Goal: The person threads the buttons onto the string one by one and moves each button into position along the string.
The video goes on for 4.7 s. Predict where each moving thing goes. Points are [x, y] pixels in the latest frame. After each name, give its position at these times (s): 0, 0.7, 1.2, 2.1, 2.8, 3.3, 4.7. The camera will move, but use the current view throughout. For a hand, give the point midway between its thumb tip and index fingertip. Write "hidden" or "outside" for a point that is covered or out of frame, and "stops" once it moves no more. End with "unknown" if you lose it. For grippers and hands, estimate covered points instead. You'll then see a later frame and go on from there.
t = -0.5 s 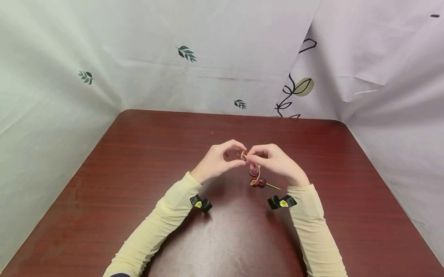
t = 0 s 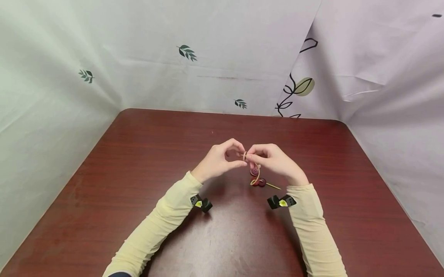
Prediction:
yellow string: [258, 178] [258, 178] [256, 178] [247, 181] [246, 180] [246, 179] [241, 165]
pale pink button: [244, 156] [245, 156] [244, 158] [242, 157] [243, 157] [244, 160] [248, 174]
left hand: [242, 159] [241, 155] [240, 155] [236, 152] [234, 149] [233, 153] [226, 148]
right hand: [245, 161] [244, 160] [242, 159] [238, 159] [239, 161] [241, 164] [245, 179]

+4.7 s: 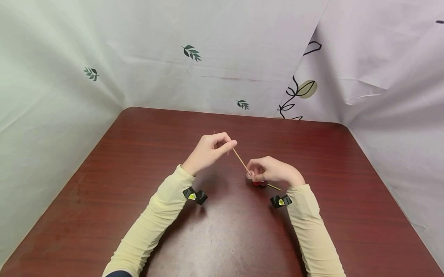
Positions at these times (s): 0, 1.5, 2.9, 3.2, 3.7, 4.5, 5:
yellow string: [244, 165] [245, 170] [252, 172] [253, 173] [262, 174] [268, 174] [269, 175]
pale pink button: [250, 175] [254, 180] stops
left hand: [230, 148] [224, 150] [234, 150] [235, 147] [249, 169] [253, 174] [252, 173]
right hand: [248, 179] [254, 185] [239, 157] [243, 158] [255, 164] [259, 166] [259, 167]

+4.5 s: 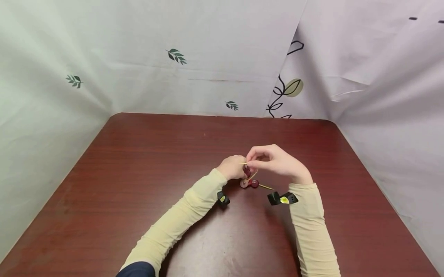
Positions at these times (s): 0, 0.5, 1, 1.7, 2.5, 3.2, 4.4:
dark red button: [247, 170] [244, 169] [236, 164] [230, 155] [232, 154] [233, 156] [235, 158]
left hand: [243, 174] [242, 174] [235, 166] [231, 158] [231, 156] [233, 158] [232, 163]
right hand: [246, 166] [246, 167] [245, 167] [245, 165] [242, 159] [239, 162] [236, 163]

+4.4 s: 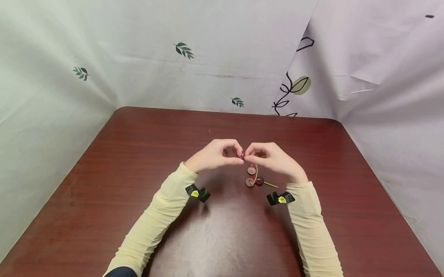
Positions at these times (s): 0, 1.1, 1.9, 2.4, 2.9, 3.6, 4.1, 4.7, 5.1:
yellow string: [257, 172] [249, 176] [241, 178] [241, 175] [242, 173] [244, 172] [243, 165] stops
dark red button: [243, 155] [244, 156] [243, 156] [244, 155] [243, 160] [243, 163] [244, 166] [246, 171] [246, 174]
left hand: [239, 160] [239, 158] [239, 157] [236, 152] [233, 149] [231, 147] stops
right hand: [243, 160] [241, 161] [240, 160] [241, 159] [241, 163] [241, 167] [242, 170] [244, 176] [245, 178]

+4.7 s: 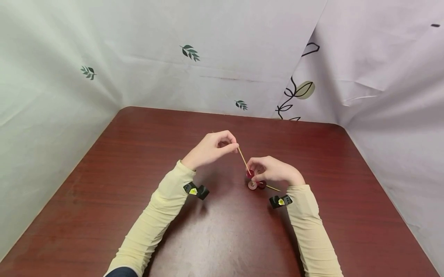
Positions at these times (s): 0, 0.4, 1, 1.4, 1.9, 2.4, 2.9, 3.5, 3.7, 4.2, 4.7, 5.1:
yellow string: [246, 166] [246, 167] [246, 169] [246, 169] [244, 170] [242, 170] [251, 171] [262, 176] stops
dark red button: [250, 174] [250, 176] [249, 180] [250, 181] [247, 183] stops
pale pink button: [255, 174] [255, 174] [255, 174] [255, 174] [255, 174] [255, 174] [255, 174] [255, 174] [255, 174] [255, 174] [253, 174] [243, 174]
left hand: [234, 148] [234, 147] [234, 147] [234, 147] [236, 150] [241, 153] [243, 154] [252, 161] [252, 167] [248, 174] [248, 177] [241, 178]
right hand: [248, 178] [248, 181] [248, 184] [249, 184] [247, 173] [243, 151] [244, 157] [254, 167] [256, 168] stops

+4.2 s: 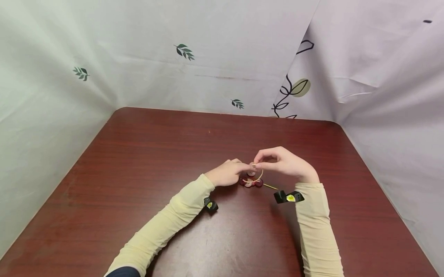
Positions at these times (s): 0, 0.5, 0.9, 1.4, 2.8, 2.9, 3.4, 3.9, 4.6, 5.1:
yellow string: [261, 176] [262, 176] [261, 177] [261, 177] [250, 172] [249, 172] [246, 168] stops
pale pink button: [251, 173] [249, 173] [239, 173] [236, 169] [236, 149] stops
left hand: [245, 173] [244, 176] [238, 177] [237, 176] [237, 151] stops
right hand: [253, 169] [254, 169] [254, 169] [253, 170] [247, 154] [246, 153] stops

